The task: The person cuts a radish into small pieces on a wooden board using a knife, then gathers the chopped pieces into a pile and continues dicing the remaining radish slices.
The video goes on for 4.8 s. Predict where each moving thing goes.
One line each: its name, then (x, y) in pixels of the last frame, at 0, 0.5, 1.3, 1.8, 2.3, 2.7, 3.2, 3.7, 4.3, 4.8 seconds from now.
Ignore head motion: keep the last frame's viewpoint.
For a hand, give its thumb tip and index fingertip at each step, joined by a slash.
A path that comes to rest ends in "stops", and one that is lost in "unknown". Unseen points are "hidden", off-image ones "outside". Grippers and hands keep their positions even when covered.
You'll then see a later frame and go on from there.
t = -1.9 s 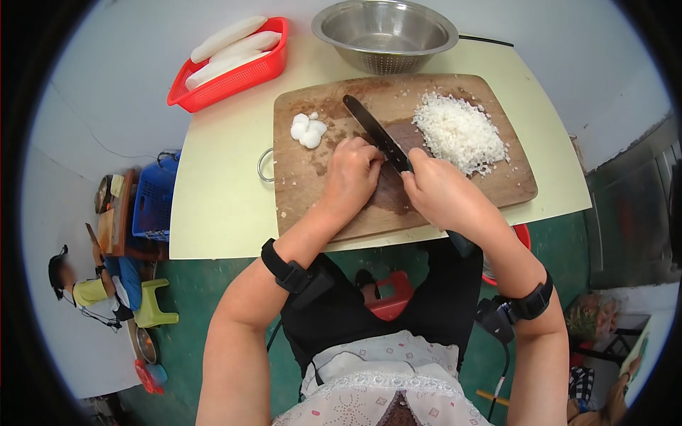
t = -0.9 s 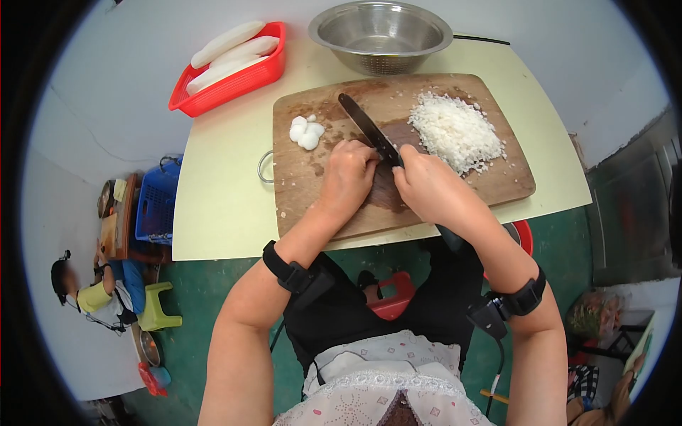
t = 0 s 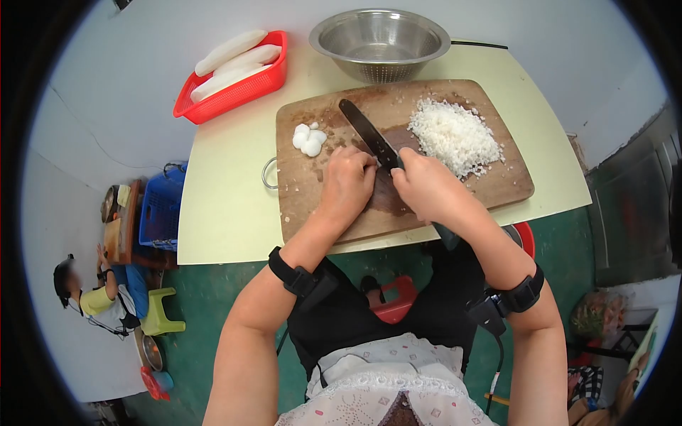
black kitchen knife with teal handle: (386, 155) (387, 161) (392, 153) (383, 162) (384, 163) (384, 154) (387, 162) (418, 148) (464, 146) (438, 168)
small rounded white radish piece: hidden hidden hidden hidden hidden hidden hidden hidden (301, 136) (312, 145)
left hand: (370, 167)/(370, 164) (370, 166)/(368, 164) (367, 167)/(368, 164) (365, 167)/(365, 165) (365, 169)/(366, 166) (366, 168)/(368, 164) (349, 151)/(351, 146) (353, 154)/(354, 150) (304, 144)/(300, 135) (316, 153)/(313, 133)
right hand: (395, 168)/(409, 173) (403, 181)/(416, 184) (406, 171)/(417, 177) (397, 182)/(408, 182) (400, 183)/(412, 183) (397, 165)/(405, 173) (403, 176)/(411, 182) (425, 154)/(428, 167) (471, 165)/(469, 167) (449, 183)/(450, 183)

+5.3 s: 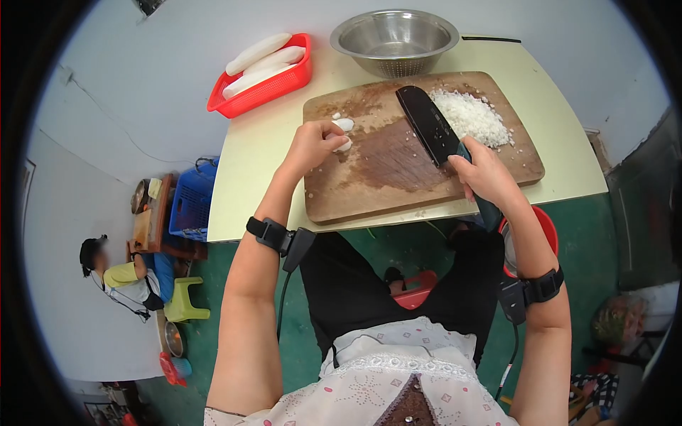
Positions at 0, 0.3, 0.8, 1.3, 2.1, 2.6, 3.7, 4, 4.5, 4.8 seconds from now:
black kitchen knife with teal handle: (445, 145) (445, 145) (420, 150) (417, 154) (411, 148) (411, 153) (404, 149) (414, 149) (408, 149) (413, 148)
round white radish slice: hidden (327, 124) (400, 159) stops
left hand: (340, 139)/(338, 134) (330, 123)/(329, 114) (395, 157)/(392, 148) (403, 164)/(403, 157) (401, 162)/(402, 156) (401, 163)/(401, 158) stops
right hand: (454, 158)/(459, 161) (452, 158)/(459, 161) (436, 171)/(445, 164) (437, 175)/(443, 168) (430, 170)/(439, 161) (439, 176)/(440, 170) (427, 169)/(429, 162) (431, 167)/(440, 160) stops

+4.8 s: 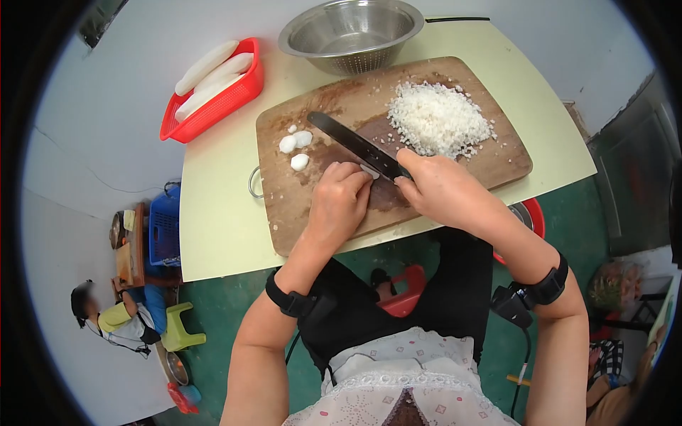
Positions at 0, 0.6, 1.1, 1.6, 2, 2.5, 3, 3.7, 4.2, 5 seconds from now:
black kitchen knife with teal handle: (383, 163) (370, 169) (380, 172) (370, 171) (380, 172) (379, 173) (381, 170) (381, 174) (394, 158) (391, 197)
round white radish slice: (370, 173) (370, 173) (369, 176) (367, 175) (369, 179) (368, 176) (368, 176) (380, 164) (380, 164) (385, 165)
left hand: (367, 183)/(369, 178) (363, 184)/(367, 178) (366, 184)/(368, 178) (364, 185)/(366, 179) (364, 186)/(366, 180) (361, 187)/(364, 179) (363, 185)/(365, 181) (362, 185)/(365, 180) (367, 180)/(368, 174) (372, 180)/(373, 165)
right hand: (402, 182)/(410, 173) (406, 191)/(405, 183) (406, 191)/(413, 182) (401, 191)/(406, 184) (406, 192)/(414, 182) (416, 189)/(416, 182) (413, 189)/(421, 179) (417, 194)/(423, 186) (417, 179)/(429, 169) (429, 211)/(429, 205)

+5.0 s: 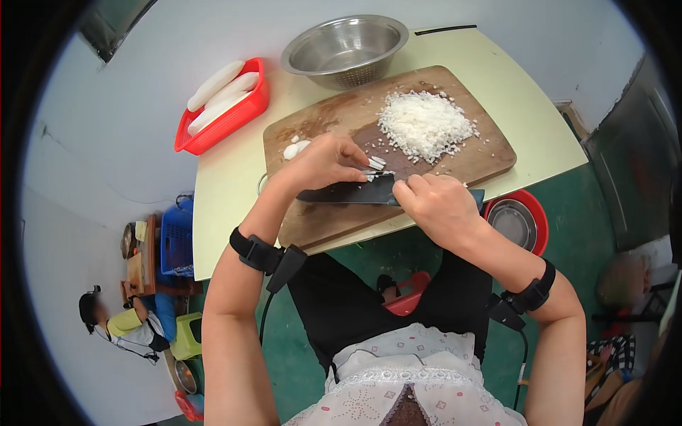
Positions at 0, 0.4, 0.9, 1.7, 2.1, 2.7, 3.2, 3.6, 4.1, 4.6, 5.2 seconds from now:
black kitchen knife with teal handle: (378, 190) (380, 192) (392, 192) (415, 156) (399, 155) (381, 163) (382, 162) (377, 163) (377, 167) (376, 161) (373, 154)
left hand: (362, 177)/(364, 165) (365, 171)/(367, 165) (350, 170)/(375, 152) (366, 170)/(370, 163) (371, 164)/(364, 161) (370, 168)/(364, 163) stops
right hand: (413, 201)/(412, 195) (414, 203)/(417, 200) (448, 211)/(451, 199) (432, 175)/(439, 171) (421, 170)/(429, 168) (400, 184)/(408, 180) (406, 187)/(412, 181) (402, 186)/(408, 181) (399, 190)/(403, 182) (399, 183)/(400, 165) (388, 171)/(388, 148)

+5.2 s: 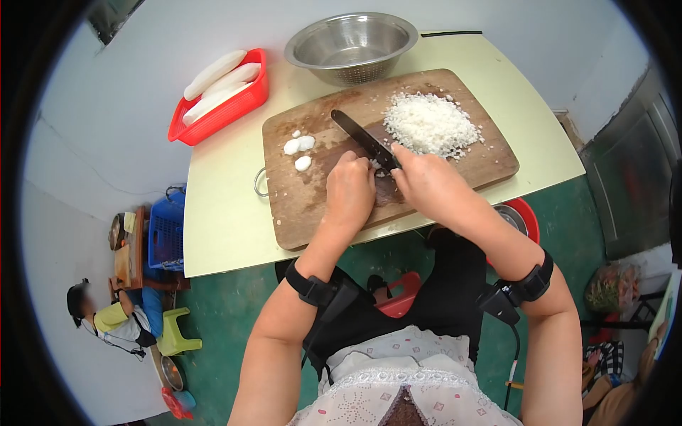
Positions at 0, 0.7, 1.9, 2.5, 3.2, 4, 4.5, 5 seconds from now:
right hand: (397, 172)/(397, 148) (403, 182)/(401, 158) (399, 166)/(401, 149) (401, 169)/(399, 151) (404, 186)/(406, 168) (398, 178)/(398, 158) (390, 184)/(387, 160) (396, 182)/(396, 164)

